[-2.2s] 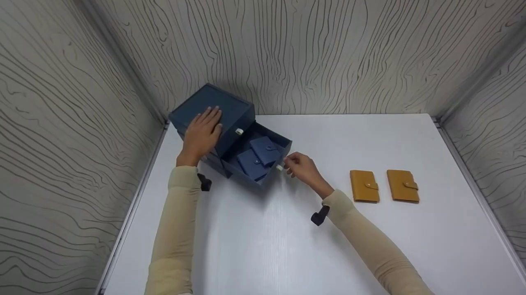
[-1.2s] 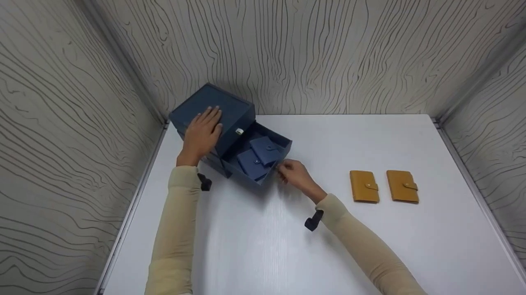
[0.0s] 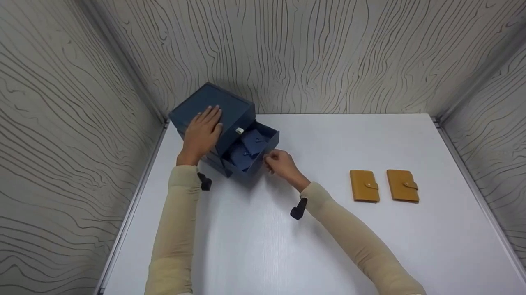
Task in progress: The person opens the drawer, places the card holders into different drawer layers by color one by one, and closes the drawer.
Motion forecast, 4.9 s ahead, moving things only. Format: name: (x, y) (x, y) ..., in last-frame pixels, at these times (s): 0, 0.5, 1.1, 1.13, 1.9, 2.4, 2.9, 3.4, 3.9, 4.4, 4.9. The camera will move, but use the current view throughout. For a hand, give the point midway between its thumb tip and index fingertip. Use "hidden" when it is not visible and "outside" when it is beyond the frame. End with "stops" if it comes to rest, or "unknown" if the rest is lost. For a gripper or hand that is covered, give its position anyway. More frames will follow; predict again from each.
dark blue drawer with pull tab: (251, 149) (248, 148) (245, 146) (245, 146) (241, 145) stops
right hand: (271, 167) (265, 164) (259, 160) (258, 160) (251, 156) (249, 155) (248, 155) (251, 152) (257, 160) (253, 165) (252, 164)

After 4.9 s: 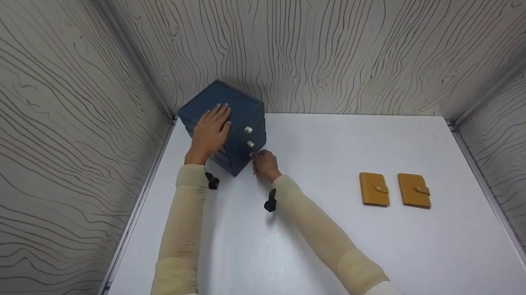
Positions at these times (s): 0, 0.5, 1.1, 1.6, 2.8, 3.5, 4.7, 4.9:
dark blue drawer with pull tab: (250, 156) (250, 155) (253, 156) (254, 158) (261, 162) (264, 165) stops
right hand: (260, 164) (261, 164) (267, 167) (270, 169) (283, 178) (289, 183) (303, 183) (313, 179)

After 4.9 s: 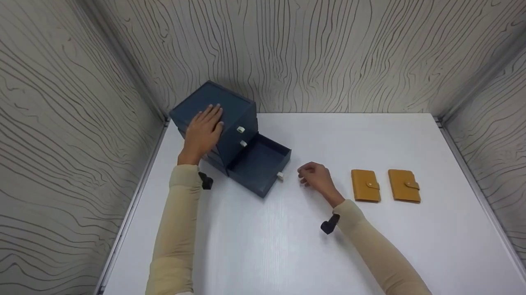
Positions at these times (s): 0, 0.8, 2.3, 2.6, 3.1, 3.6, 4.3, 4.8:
right hand: (306, 177) (341, 166) (380, 175) (380, 181) (379, 188) stops

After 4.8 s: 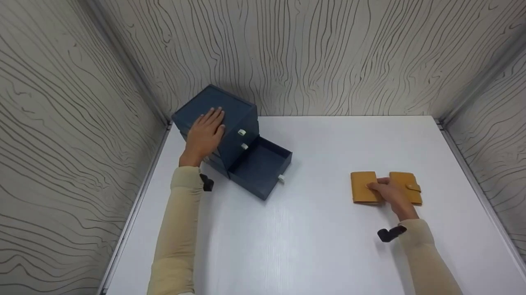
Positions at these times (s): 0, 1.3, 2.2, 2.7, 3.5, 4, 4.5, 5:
yellow card holder: (365, 187) (353, 166) (341, 156) (335, 153) (326, 150) (320, 147) (313, 147) (305, 146)
right hand: (380, 190) (368, 169) (355, 158) (349, 155) (340, 152) (333, 150) (327, 148) (318, 148)

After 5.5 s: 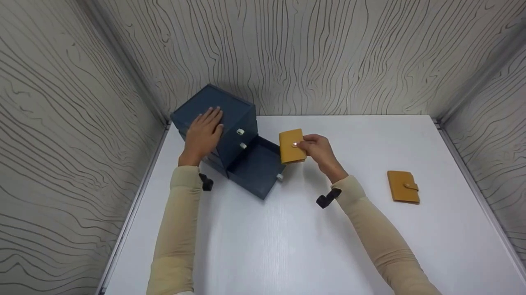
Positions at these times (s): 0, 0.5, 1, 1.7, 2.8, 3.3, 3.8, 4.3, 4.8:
yellow card holder: (292, 146) (284, 147) (276, 149) (266, 154) (256, 161) (252, 164) (251, 165) (252, 167) (253, 169)
right hand: (306, 148) (296, 149) (288, 150) (277, 155) (267, 163) (264, 167) (264, 168) (266, 167) (268, 166)

